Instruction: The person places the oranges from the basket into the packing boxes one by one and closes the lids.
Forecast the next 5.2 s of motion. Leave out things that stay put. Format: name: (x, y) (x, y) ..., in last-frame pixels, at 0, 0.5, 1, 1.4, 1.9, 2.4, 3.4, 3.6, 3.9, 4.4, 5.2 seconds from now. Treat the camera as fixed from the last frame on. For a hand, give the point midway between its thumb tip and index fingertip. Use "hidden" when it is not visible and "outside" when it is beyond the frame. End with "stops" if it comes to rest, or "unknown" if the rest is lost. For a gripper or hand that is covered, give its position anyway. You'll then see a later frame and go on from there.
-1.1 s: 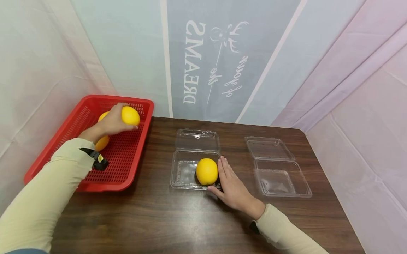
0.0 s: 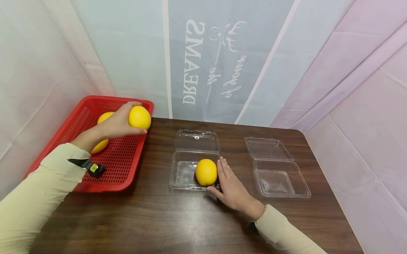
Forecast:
yellow orange: (139, 119) (147, 118) (154, 121) (160, 126) (168, 135) (176, 147) (187, 162) (187, 164) (188, 167) stops
left hand: (144, 118) (152, 117) (160, 121) (166, 126) (174, 135) (183, 148) (194, 164) (194, 166) (195, 168) stops

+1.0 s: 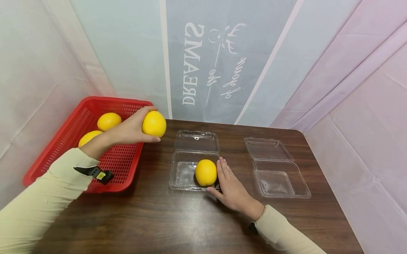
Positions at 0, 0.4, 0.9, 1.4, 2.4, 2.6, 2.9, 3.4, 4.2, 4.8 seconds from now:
yellow orange: (154, 124) (159, 130) (168, 139) (176, 150) (186, 165) (187, 167) (188, 169) stops
left hand: (160, 124) (165, 129) (174, 138) (183, 150) (194, 166) (194, 168) stops

